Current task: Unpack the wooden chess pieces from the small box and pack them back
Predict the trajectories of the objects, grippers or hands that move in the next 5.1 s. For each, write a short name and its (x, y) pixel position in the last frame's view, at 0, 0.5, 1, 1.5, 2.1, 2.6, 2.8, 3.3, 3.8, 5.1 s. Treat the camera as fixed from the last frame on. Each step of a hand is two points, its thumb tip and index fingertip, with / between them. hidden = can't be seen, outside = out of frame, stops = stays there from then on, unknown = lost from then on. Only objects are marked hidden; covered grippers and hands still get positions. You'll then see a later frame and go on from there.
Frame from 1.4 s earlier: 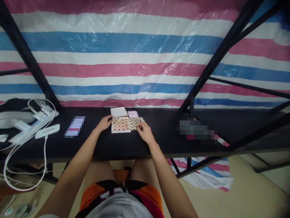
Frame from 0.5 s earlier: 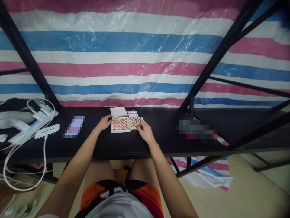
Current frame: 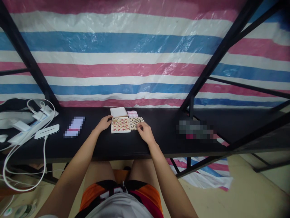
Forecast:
right hand: (139, 127)/(137, 127) (139, 127)/(137, 128) (139, 127)/(137, 127) (139, 127)/(137, 128) (133, 126)/(131, 124) (117, 120)/(117, 119) (120, 118)/(120, 117) (146, 129)/(147, 130) (145, 131)/(142, 129) (144, 130)/(141, 130)

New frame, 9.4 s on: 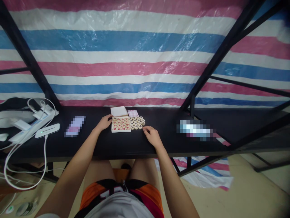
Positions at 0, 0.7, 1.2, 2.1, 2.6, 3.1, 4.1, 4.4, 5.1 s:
round wooden chess piece with dark character: hidden hidden hidden hidden (115, 118) (145, 126) (143, 129) (143, 129) (145, 126)
right hand: (145, 129)/(142, 129) (145, 129)/(142, 129) (145, 130)/(142, 129) (114, 124)/(113, 122) (115, 119)/(115, 117) (143, 127)/(141, 125) (145, 132)/(143, 129) (145, 132)/(142, 129) (146, 129)/(145, 127)

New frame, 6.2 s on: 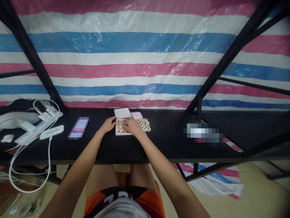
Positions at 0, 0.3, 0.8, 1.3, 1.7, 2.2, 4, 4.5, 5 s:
round wooden chess piece with red character: hidden hidden hidden hidden (126, 119) (126, 136) (126, 140) (126, 140) (122, 142)
right hand: (124, 124)/(124, 122) (124, 122)/(123, 120) (125, 124)/(125, 123) (126, 121)/(126, 120) (126, 120)/(125, 119) (127, 137)/(125, 134) (127, 141)/(125, 140) (128, 143)/(124, 141) (126, 143)/(121, 142)

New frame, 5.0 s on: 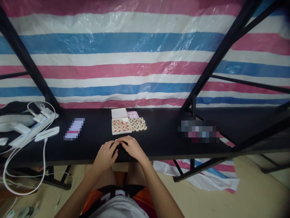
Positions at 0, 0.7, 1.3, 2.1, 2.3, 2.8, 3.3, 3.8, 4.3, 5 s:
round wooden chess piece with red character: (117, 141) (105, 126) (110, 122) stops
round wooden chess piece with red character: hidden hidden (122, 120) (122, 141) (121, 141) (116, 142) (110, 131) (110, 128) stops
left hand: (116, 150)/(119, 144) (105, 131)/(107, 127) (108, 126)/(111, 123) (119, 141)/(122, 141) (121, 143)/(123, 142) (116, 144)/(117, 145) (111, 134)/(112, 131) stops
right hand: (122, 142)/(116, 142) (123, 139)/(120, 134) (122, 122)/(121, 121) (123, 138)/(124, 141) (125, 139)/(122, 140) stops

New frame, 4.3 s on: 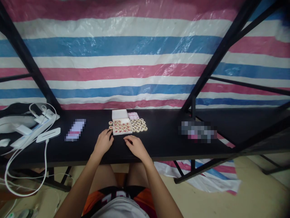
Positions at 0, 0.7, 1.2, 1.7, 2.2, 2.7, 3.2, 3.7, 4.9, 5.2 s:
round wooden chess piece with red character: hidden hidden hidden hidden hidden hidden hidden (124, 124) (121, 142) (120, 143)
right hand: (126, 140)/(123, 140) (126, 141)/(123, 140) (126, 141)/(123, 140) (126, 141)/(123, 140) (126, 141)/(123, 140) (128, 134)/(124, 133) (124, 124)/(124, 124) (124, 126)/(123, 124) (125, 142)/(121, 139) (124, 142)/(121, 139)

